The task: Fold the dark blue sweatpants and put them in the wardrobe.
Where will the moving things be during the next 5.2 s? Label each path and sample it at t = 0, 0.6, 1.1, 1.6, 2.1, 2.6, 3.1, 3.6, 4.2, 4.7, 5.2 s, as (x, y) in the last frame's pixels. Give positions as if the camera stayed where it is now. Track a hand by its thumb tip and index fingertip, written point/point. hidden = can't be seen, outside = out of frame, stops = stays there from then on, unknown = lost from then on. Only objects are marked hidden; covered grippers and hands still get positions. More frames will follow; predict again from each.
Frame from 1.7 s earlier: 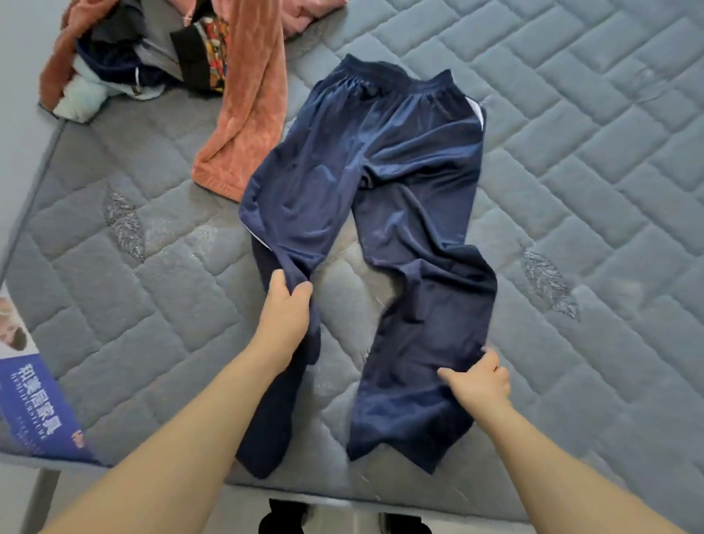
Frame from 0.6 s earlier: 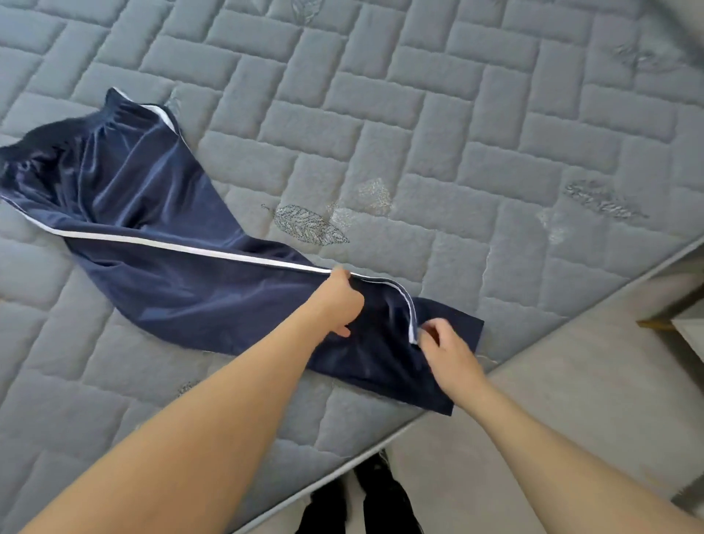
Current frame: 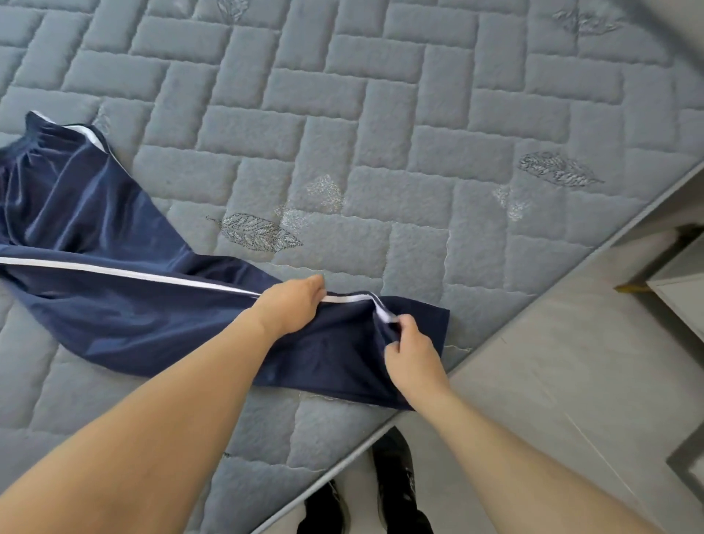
dark blue sweatpants with white stripes: (165, 292) (183, 303) (142, 272) (159, 279) (156, 288) (123, 267) (116, 235) (88, 222) (118, 218) (144, 224) (180, 253)
left hand: (321, 289)/(314, 292) (301, 307)/(298, 306) (252, 276)/(250, 274) (269, 269)/(265, 253) (53, 258)/(63, 250) outside (38, 136)/(27, 139) (66, 111)/(61, 136) (6, 119)/outside (117, 132)/(121, 143) (136, 255)/(127, 266)
right hand: (390, 343)/(392, 318) (382, 324)/(382, 303) (401, 313)/(400, 301) (313, 281)/(327, 270) (199, 230)/(208, 222) (171, 167)/(174, 137) (175, 166)/(175, 136) (177, 166)/(175, 135) (177, 167)/(174, 136) (169, 154)/(170, 137) (227, 229)/(245, 236)

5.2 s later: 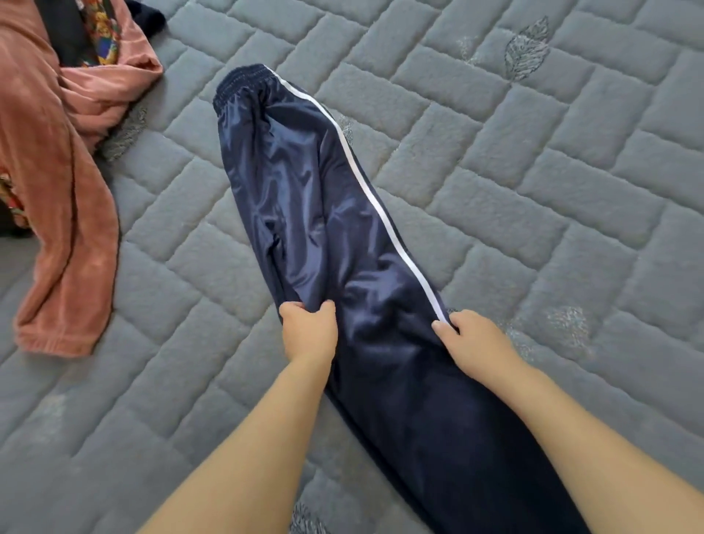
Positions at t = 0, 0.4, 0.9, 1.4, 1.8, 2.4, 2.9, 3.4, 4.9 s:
dark blue sweatpants with white stripes: (374, 325) (367, 332) (377, 343) (404, 364) (405, 357) (344, 283) (341, 273) (321, 235) (307, 194)
left hand: (327, 305)/(312, 310) (298, 264)/(298, 265) (284, 334)/(268, 325) (410, 467)/(416, 438) (463, 505)/(477, 501) (377, 409)/(354, 347) (329, 311)/(316, 314) (229, 155)/(240, 168) (264, 197)/(243, 181)
right hand: (435, 321)/(458, 343) (449, 343)/(465, 355) (479, 395)/(504, 401) (552, 497)/(572, 481) outside (444, 347)/(420, 345) (379, 254)/(392, 264) (306, 87)/(319, 98) (334, 173)/(358, 144)

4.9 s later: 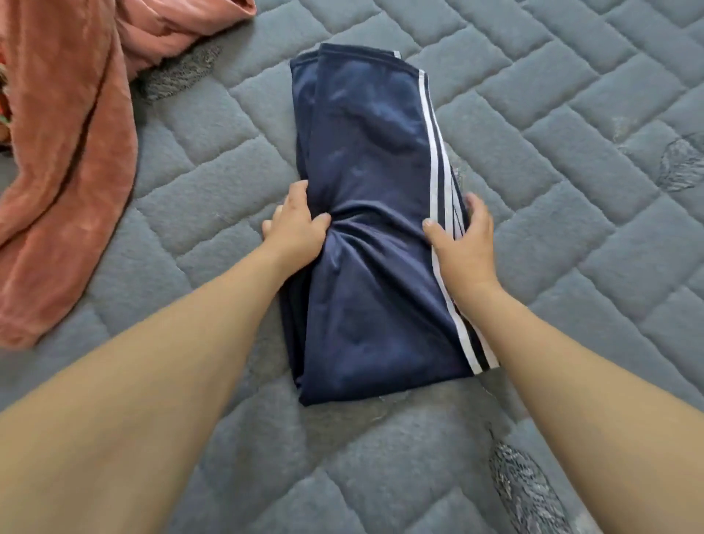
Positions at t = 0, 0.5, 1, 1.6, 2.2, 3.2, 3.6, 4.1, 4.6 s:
dark blue sweatpants with white stripes: (380, 231) (397, 318) (398, 418) (423, 517) (395, 386) (391, 386) (415, 402) outside hidden
left hand: (325, 214)/(305, 184) (343, 424)/(342, 424) outside (356, 503)/(359, 492) (345, 280)/(339, 280) (353, 280)/(336, 278) (390, 376)/(365, 366) outside unknown
right hand: (427, 222)/(464, 196) (485, 443)/(501, 491) outside (509, 517)/(491, 497) (494, 315)/(502, 323) (490, 311)/(498, 322) (466, 367)/(464, 360) outside unknown

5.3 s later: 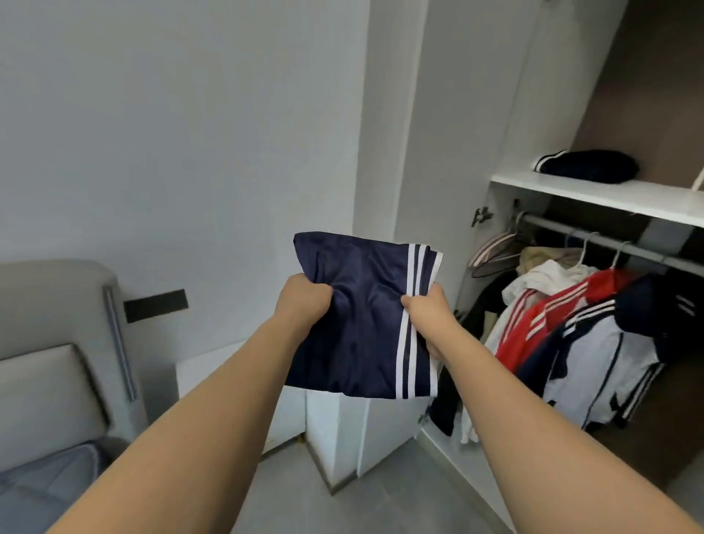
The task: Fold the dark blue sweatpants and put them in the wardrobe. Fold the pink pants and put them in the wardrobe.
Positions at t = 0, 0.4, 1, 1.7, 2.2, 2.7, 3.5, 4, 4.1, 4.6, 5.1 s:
dark blue sweatpants with white stripes: (363, 317) (472, 227) (622, 114) (556, 174) (557, 176) (558, 166) (523, 151) (523, 151) (523, 151) hidden hidden
left hand: (322, 294)/(325, 292) (446, 201)/(445, 197) (613, 97)/(611, 93) (555, 166)/(556, 163) (561, 167)/(557, 164) (558, 160)/(552, 163) (584, 152)/(580, 144) (662, 147)/(681, 126) (686, 136)/outside unknown
right hand: (405, 300)/(411, 287) (521, 225)/(532, 220) (694, 120)/outside (592, 178)/(609, 175) (596, 176)/(600, 177) (586, 156)/(581, 165) (630, 177)/(661, 164) outside outside unknown

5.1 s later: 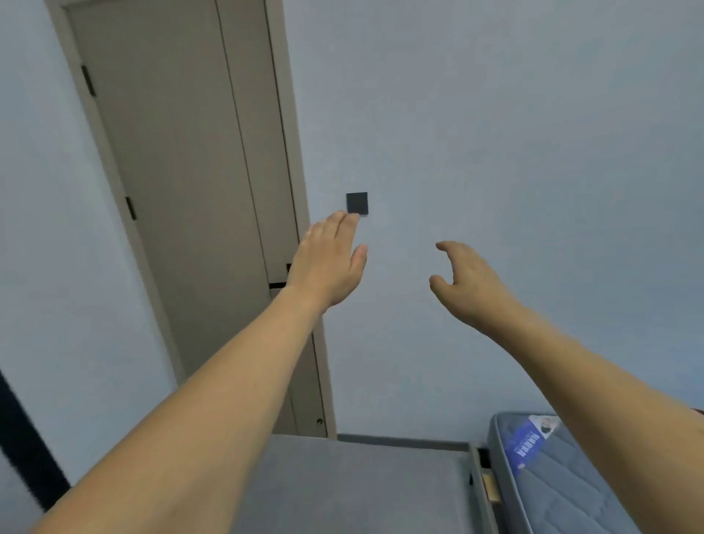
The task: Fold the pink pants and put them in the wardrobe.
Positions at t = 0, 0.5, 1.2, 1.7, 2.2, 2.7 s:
left hand: (361, 244)/(352, 215) (572, 281)/(572, 259) (670, 388)/(676, 376) outside outside outside
right hand: (437, 275)/(441, 242) (646, 328)/(657, 306) outside outside outside outside

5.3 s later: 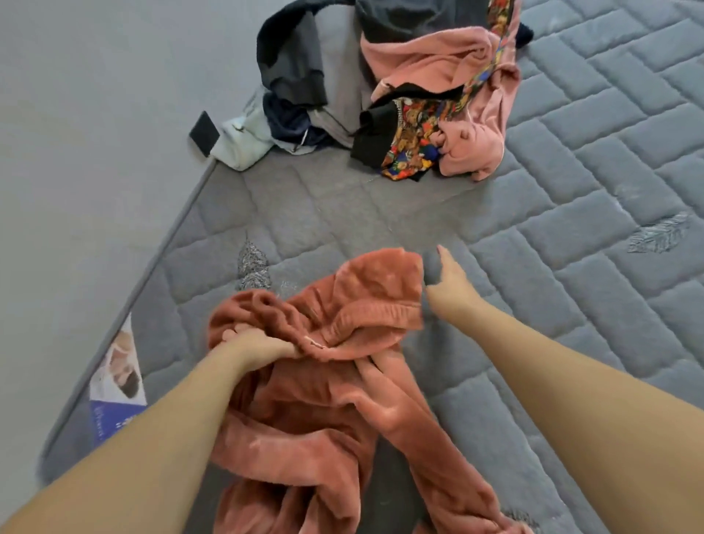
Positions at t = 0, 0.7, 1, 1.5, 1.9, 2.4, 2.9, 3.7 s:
pink fleece pants: (330, 391) (419, 365) (689, 293) (572, 317) (577, 329) (593, 334) outside (604, 398)
left hand: (299, 346)/(256, 339) (354, 225)/(335, 231) outside/(675, 17) outside/(564, 457) outside outside outside outside
right hand: (426, 287)/(440, 246) (553, 278)/(522, 274) outside (679, 416)/(682, 403) (670, 396)/(644, 398) (679, 482)/(662, 479) outside outside

